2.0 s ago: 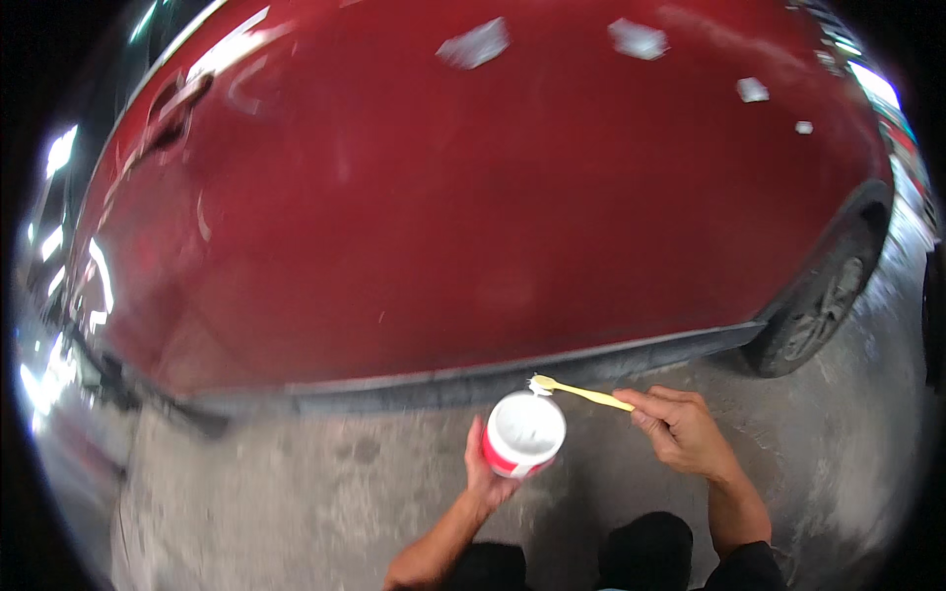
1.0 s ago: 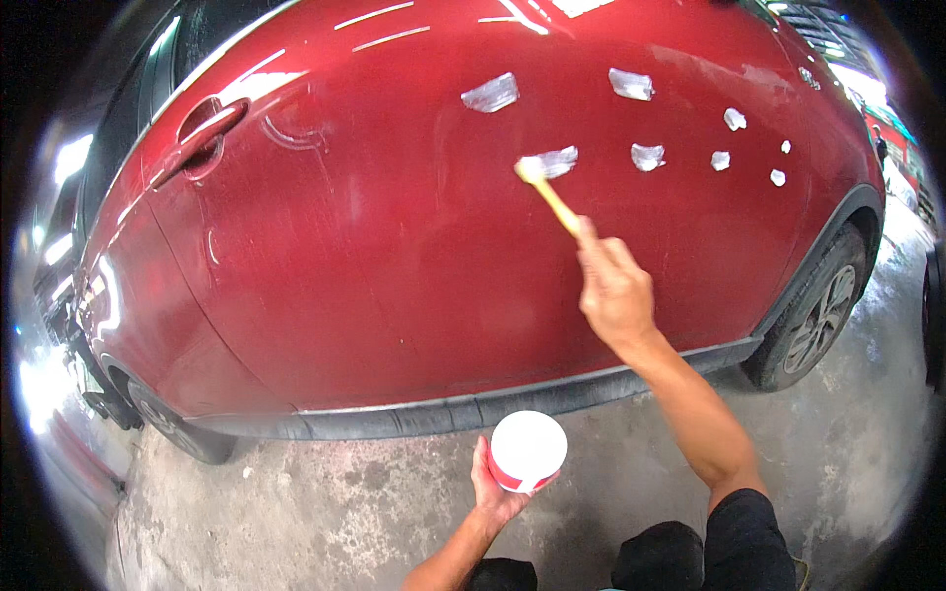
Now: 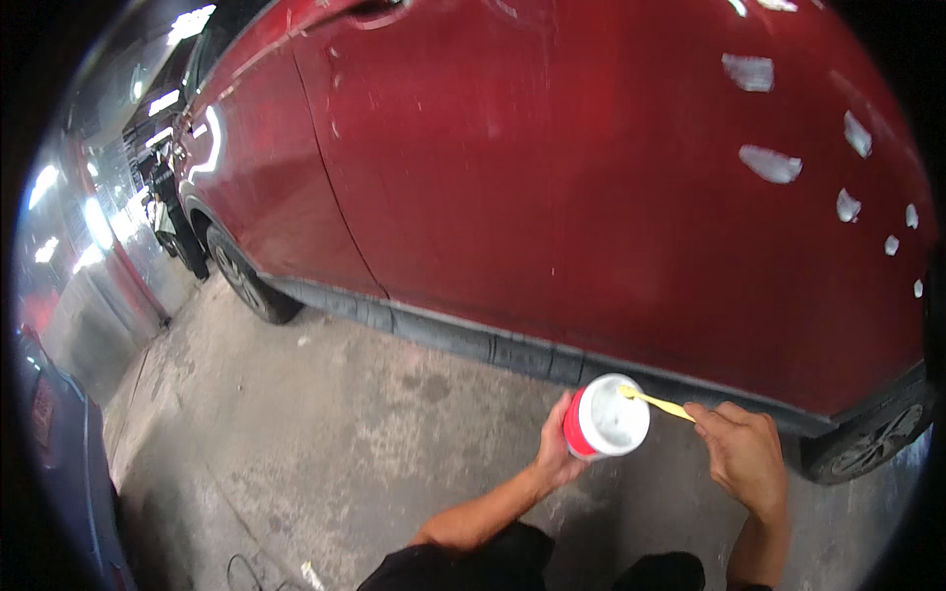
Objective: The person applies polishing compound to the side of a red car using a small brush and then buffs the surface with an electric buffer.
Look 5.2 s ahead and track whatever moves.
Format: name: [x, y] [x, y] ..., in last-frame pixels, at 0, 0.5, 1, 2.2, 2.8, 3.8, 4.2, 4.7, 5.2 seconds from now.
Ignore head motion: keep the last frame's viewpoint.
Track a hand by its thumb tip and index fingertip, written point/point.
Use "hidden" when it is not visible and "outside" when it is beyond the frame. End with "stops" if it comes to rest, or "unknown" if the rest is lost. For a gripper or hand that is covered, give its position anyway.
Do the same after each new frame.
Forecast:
red and white tub of polishing compound: [608, 417] [610, 423] [551, 408] [463, 385] [433, 386] [606, 388] [651, 400] [635, 398] [627, 376]
yellow toothbrush: [662, 403] [646, 60] [383, 72] [465, 344] [321, 126] [777, 351] [755, 377] [731, 375] [723, 386]
left hand: [565, 391]/[608, 387] [573, 394]/[611, 394] [514, 388]/[551, 386] [411, 381]/[455, 360] [384, 387]/[426, 363] [577, 377]/[613, 368] [631, 387]/[666, 375] [613, 387]/[648, 372] [603, 362]/[641, 353]
right hand: [706, 427]/[689, 408] [675, 125]/[671, 83] [436, 88]/[404, 69] [529, 357]/[493, 334] [348, 146]/[353, 141] [761, 400]/[776, 369] [744, 421]/[754, 390] [725, 415]/[735, 386] [726, 423]/[732, 392]

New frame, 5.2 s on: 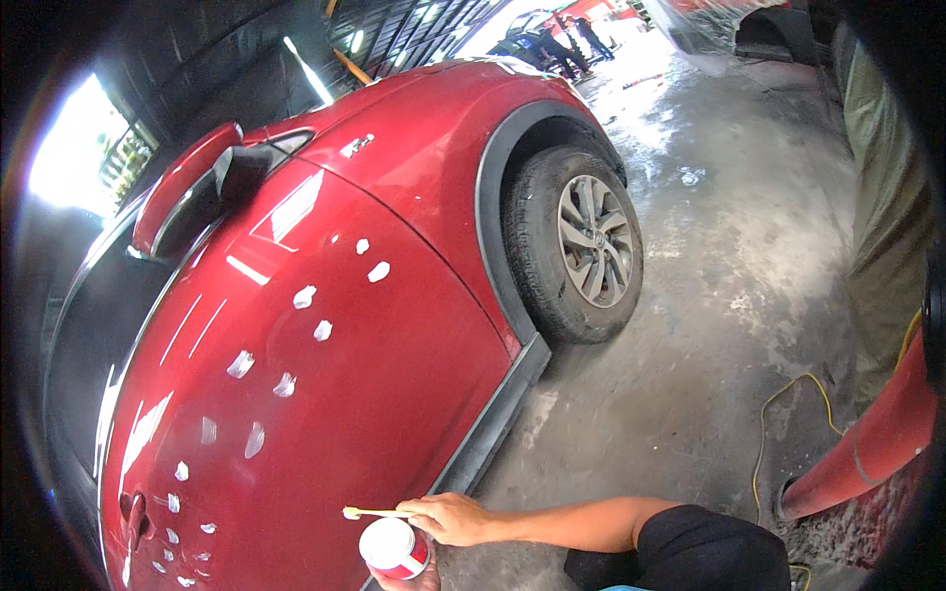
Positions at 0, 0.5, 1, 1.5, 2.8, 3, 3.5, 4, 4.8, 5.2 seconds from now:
red and white tub of polishing compound: [393, 548] [379, 573] [377, 590] [382, 584] [417, 565] [438, 563] [483, 519] [705, 502] [792, 453] [785, 465]
yellow toothbrush: [381, 513] [384, 542] [361, 590] [214, 517] [406, 553] [418, 559] [543, 501] [663, 510] [785, 495] [776, 487]
left hand: [368, 562]/[384, 532] [363, 590]/[378, 559] outside/[375, 576] outside/[383, 569] [397, 576]/[419, 547] [420, 567]/[446, 540] [466, 513]/[499, 495] [597, 568]/[604, 571] [549, 584]/[547, 580] [558, 560]/[559, 559]
right hand: [414, 515]/[399, 501] [422, 532]/[411, 521] [397, 570]/[382, 567] [279, 486]/[254, 479] [440, 540]/[430, 536] [445, 552]/[436, 544] [501, 547]/[472, 506] [692, 522]/[725, 478] [782, 442]/[821, 425] [678, 565]/[686, 563]

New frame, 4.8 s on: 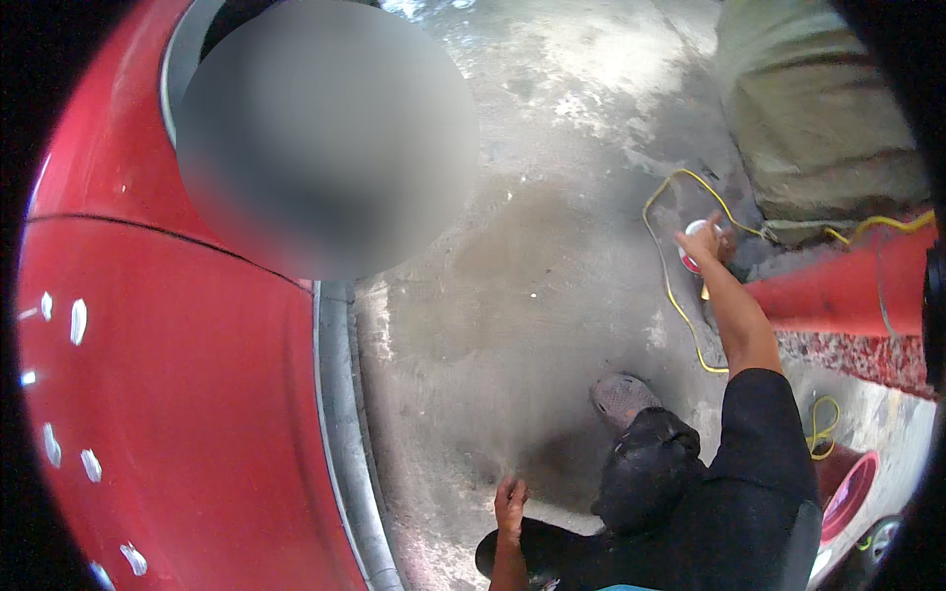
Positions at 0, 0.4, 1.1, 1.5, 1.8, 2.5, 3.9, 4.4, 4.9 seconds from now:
left hand: [520, 481]/[514, 475] [514, 458]/[512, 455] [588, 481]/[585, 462] [697, 477]/[693, 464] [747, 548]/[740, 535] [753, 555]/[758, 548] unknown
right hand: [682, 235]/[720, 210] [647, 405]/[651, 397] [721, 567]/[717, 571] outside outside [769, 540]/[776, 531] unknown

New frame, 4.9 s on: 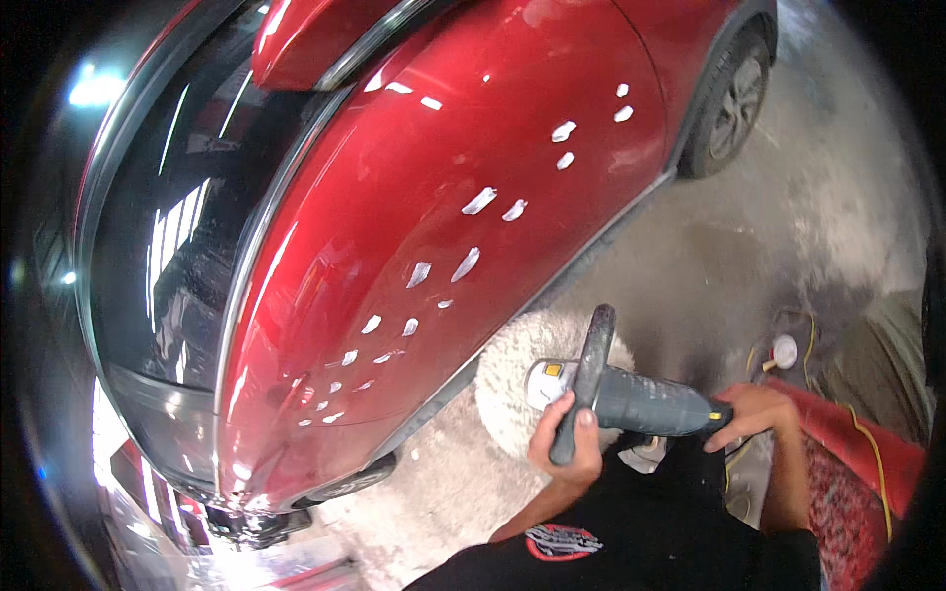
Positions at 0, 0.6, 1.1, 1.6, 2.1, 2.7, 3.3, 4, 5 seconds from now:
electric buffer with white wool pad: [569, 389] [652, 339] [666, 224] [666, 165] [639, 209] [672, 135] [674, 132] [658, 208] [678, 149]
left hand: [583, 408]/[563, 392] [683, 395]/[681, 390] [682, 244]/[683, 235] [703, 219]/[691, 186] [677, 247]/[667, 240] [713, 172]/[702, 157] [712, 157]/[699, 144] [699, 233]/[692, 227] [737, 173]/[724, 165]
right hand: [711, 446]/[717, 420] [659, 395]/[659, 375] [642, 313]/[643, 302] [647, 267]/[647, 258] [637, 296]/[635, 277] [657, 223]/[659, 215] [669, 228]/[671, 220] [651, 292]/[651, 283] [677, 242]/[676, 230]

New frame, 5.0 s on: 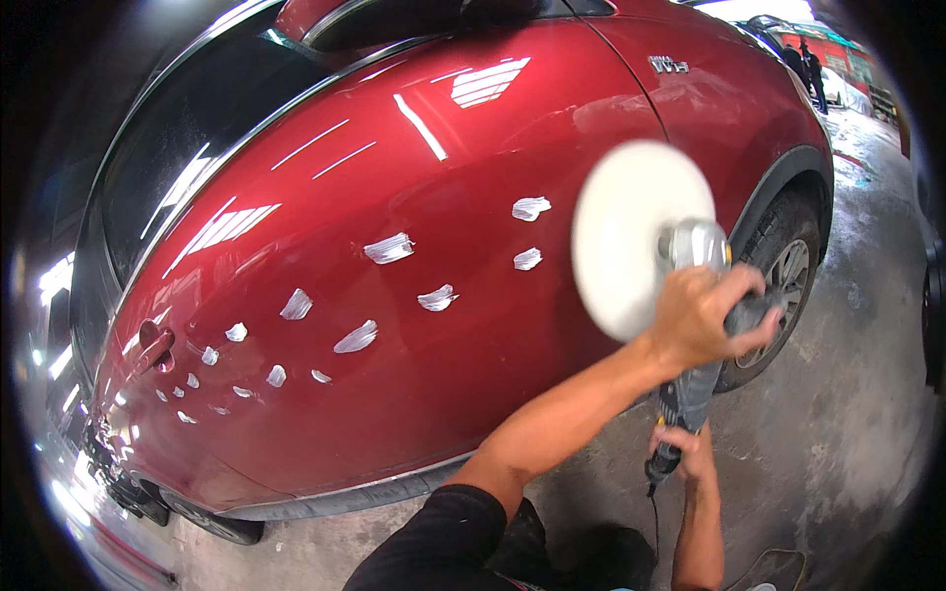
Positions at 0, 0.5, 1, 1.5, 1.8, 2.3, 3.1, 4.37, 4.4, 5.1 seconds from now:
electric buffer with white wool pad: [692, 259] [684, 205] [685, 252] [688, 217] [626, 241] [595, 245] [488, 374] [525, 389] [538, 387] [663, 320]
left hand: [770, 311]/[754, 294] [778, 240]/[754, 207] [763, 304]/[747, 279] [773, 274]/[753, 254] [709, 316]/[687, 295] [666, 331]/[631, 304] [554, 446]/[516, 436] [583, 452]/[557, 436] [593, 448]/[570, 431] [703, 387]/[698, 370]
right hand: [660, 430]/[663, 417] [725, 397]/[672, 390] [695, 435]/[661, 422] [684, 397]/[667, 396] [623, 422]/[630, 411] [600, 423]/[614, 404] [541, 493]/[548, 471] [534, 519]/[543, 499] [539, 518]/[548, 499] [589, 460]/[596, 459]

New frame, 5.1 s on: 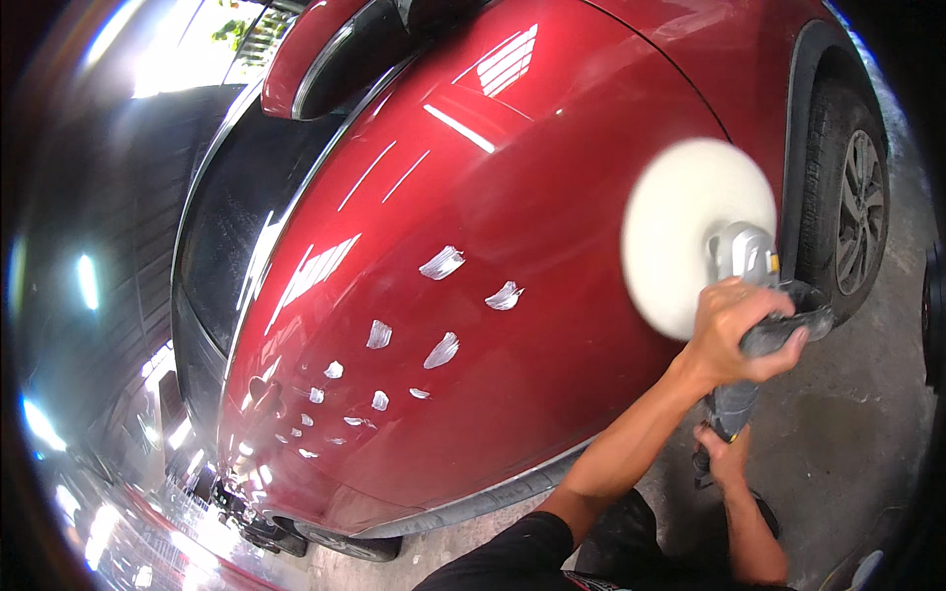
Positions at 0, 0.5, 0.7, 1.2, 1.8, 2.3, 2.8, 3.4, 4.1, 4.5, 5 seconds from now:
electric buffer with white wool pad: [742, 263] [596, 341] [695, 257] [618, 296] [728, 113] [593, 202] [448, 377] [636, 325] [640, 346] [769, 241] [522, 408]
left hand: [793, 334]/[783, 316] [659, 408]/[619, 397] [760, 328]/[748, 311] [671, 381]/[654, 363] [822, 165]/[800, 149] [657, 295]/[633, 274] [448, 467]/[429, 453] [664, 426]/[649, 417] [665, 431]/[646, 418] [827, 310]/[816, 296] [542, 483]/[517, 475]
right hand: [698, 429]/[707, 427] [651, 475]/[659, 447] [688, 429]/[699, 420] [650, 438]/[659, 407] [731, 332]/[738, 314] [659, 398]/[668, 385] [580, 463]/[583, 425] [640, 473]/[647, 455] [651, 473]/[667, 447] [722, 415]/[726, 403] [609, 488]/[620, 459]

